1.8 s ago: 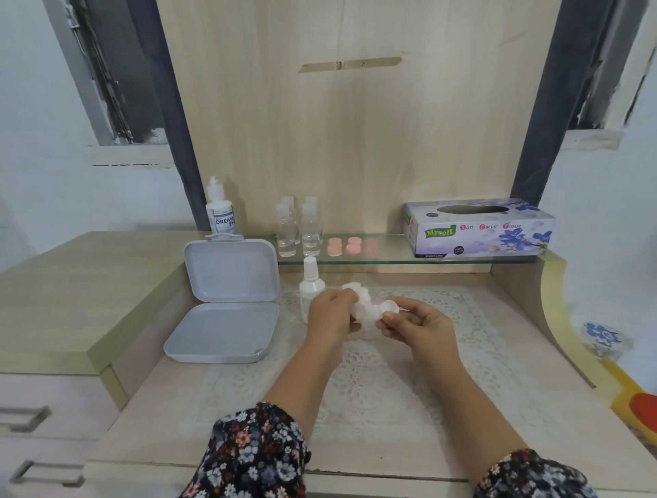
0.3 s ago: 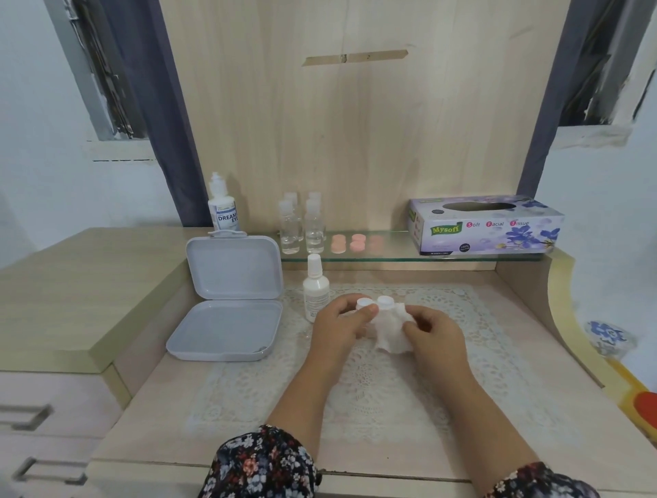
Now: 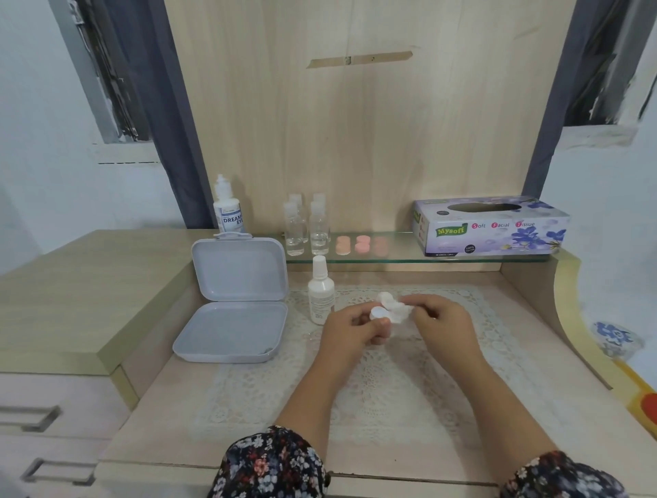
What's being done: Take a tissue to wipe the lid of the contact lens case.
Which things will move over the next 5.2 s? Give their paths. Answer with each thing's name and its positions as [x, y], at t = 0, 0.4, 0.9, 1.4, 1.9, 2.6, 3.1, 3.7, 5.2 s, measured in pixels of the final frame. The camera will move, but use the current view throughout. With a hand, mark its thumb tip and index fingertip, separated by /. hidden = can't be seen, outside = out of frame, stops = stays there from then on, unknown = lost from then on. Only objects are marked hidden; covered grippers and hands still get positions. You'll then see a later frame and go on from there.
white contact lens case: [389, 312] [382, 311] [372, 309] [367, 305] [377, 303] [389, 309] [384, 312] [388, 317] hidden
crumpled white tissue: [395, 306] [392, 311] [385, 298] [377, 297] [388, 297] [404, 320] [398, 302] [403, 305] [382, 328]
left hand: [386, 322]/[387, 307] [386, 323]/[388, 306] [377, 318]/[380, 304] [375, 312]/[380, 304] [378, 310]/[384, 300] [387, 320]/[389, 300] [386, 321]/[389, 305] [391, 325]/[397, 307] [371, 327]/[374, 326]
right hand: [417, 307]/[399, 299] [403, 308]/[392, 309] [398, 299]/[392, 305] [380, 302]/[379, 300] [392, 298]/[389, 309] [406, 304]/[390, 306] [408, 304]/[394, 305] [407, 313]/[403, 319] [387, 321]/[386, 312]

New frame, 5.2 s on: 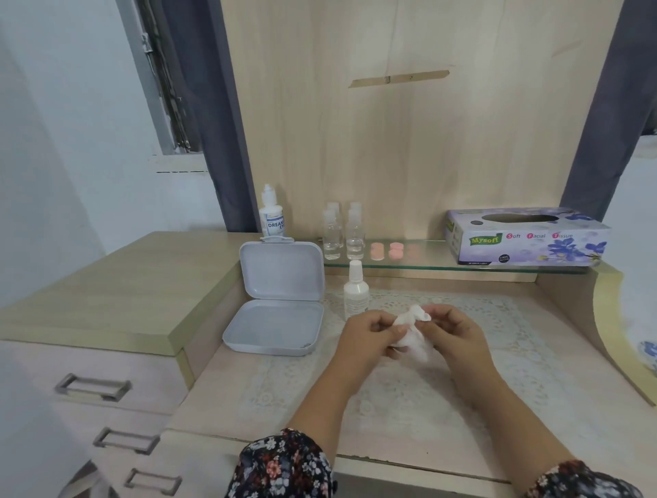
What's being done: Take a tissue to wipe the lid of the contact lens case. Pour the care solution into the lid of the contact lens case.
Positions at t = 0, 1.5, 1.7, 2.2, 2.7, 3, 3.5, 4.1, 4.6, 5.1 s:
crumpled white tissue: [414, 331] outside outside hidden hidden hidden hidden hidden hidden hidden
left hand: [403, 328]/[405, 328] outside outside outside outside [103, 447]/[107, 463] [255, 356]/[268, 364] [345, 308]/[332, 282] [367, 313]/[346, 288] [377, 307]/[354, 292]
right hand: [419, 324]/[418, 315] outside outside outside outside [120, 411]/[90, 416] [294, 332]/[281, 329] [433, 308]/[421, 300] [439, 322]/[434, 312] [428, 308]/[419, 306]

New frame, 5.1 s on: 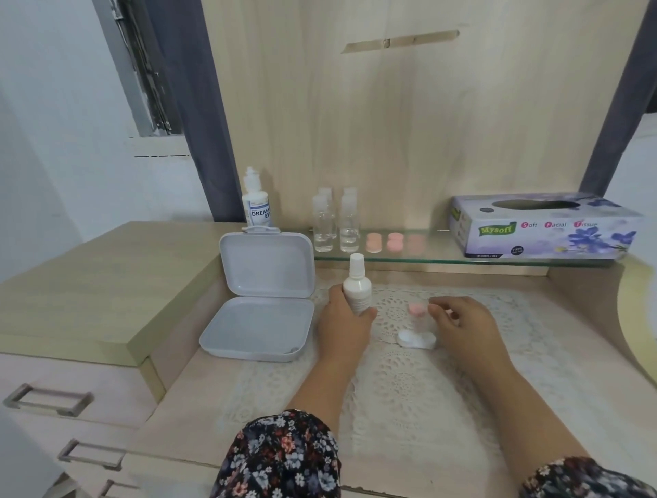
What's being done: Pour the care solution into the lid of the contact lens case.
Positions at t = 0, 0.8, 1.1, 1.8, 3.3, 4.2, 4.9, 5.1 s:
white care solution bottle: [357, 292] [385, 306] [384, 305] [385, 306] [380, 306] stops
small white bottle cap: [356, 265] [418, 298] [418, 296] [419, 299] [416, 299] [414, 302] stops
left hand: [375, 305]/[350, 287] [384, 327]/[391, 288] [383, 326]/[388, 288] [382, 326]/[390, 290] [376, 323]/[384, 290] stops
right hand: [432, 307]/[423, 304] [427, 293]/[425, 292] [427, 301]/[422, 280] [430, 291]/[428, 287] [419, 301]/[424, 278] [420, 308]/[416, 291] [422, 298]/[424, 286] [424, 302]/[420, 299]

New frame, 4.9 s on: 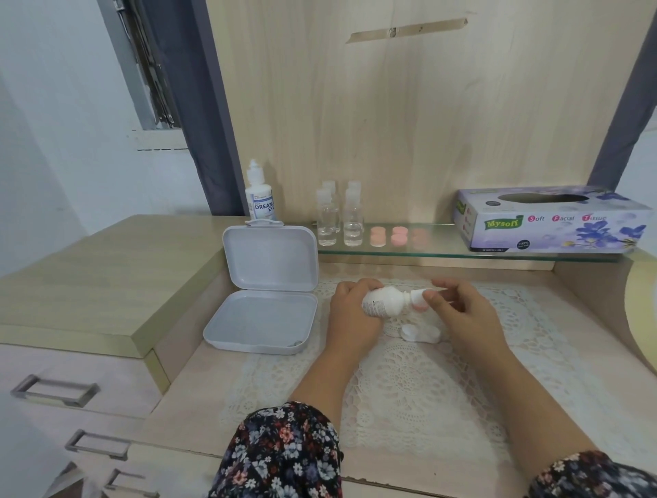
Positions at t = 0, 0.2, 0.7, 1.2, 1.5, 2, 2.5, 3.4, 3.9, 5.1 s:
white contact lens case: [420, 333] [420, 333] [420, 333] [420, 333] [420, 333] [420, 333] [420, 333] [417, 333] [415, 316] [416, 305]
white care solution bottle: [384, 302] [384, 302] [384, 302] [384, 302] [385, 301] [385, 302] [380, 296] [367, 272] [364, 283] [357, 274]
small white bottle cap: [419, 297] [419, 298] [419, 298] [417, 298] [420, 295] [419, 298] [442, 299] [440, 306] hidden hidden
left hand: [378, 318]/[388, 287] [377, 319]/[389, 288] [380, 319]/[389, 287] [378, 320]/[386, 287] [379, 319]/[388, 286] [380, 322]/[388, 287] [377, 317]/[379, 281] [365, 273]/[361, 271] [352, 270]/[358, 279] [354, 271]/[359, 273]
right hand: [426, 292]/[429, 280] [428, 296]/[425, 293] [430, 288]/[423, 294] [422, 303]/[418, 287] [425, 294]/[425, 276] [426, 301]/[422, 285] [449, 297]/[442, 282] [415, 330]/[429, 324] [416, 321]/[422, 318] [417, 308]/[417, 300]

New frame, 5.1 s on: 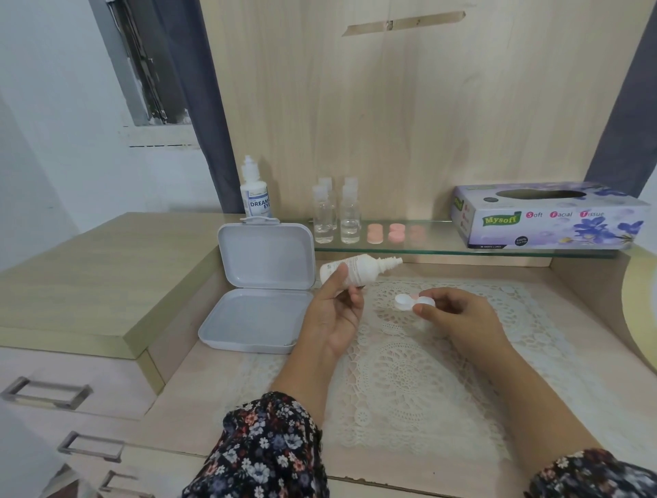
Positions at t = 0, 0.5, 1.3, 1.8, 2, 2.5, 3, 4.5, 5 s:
left hand: [351, 268]/[356, 271] [364, 277]/[365, 278] stops

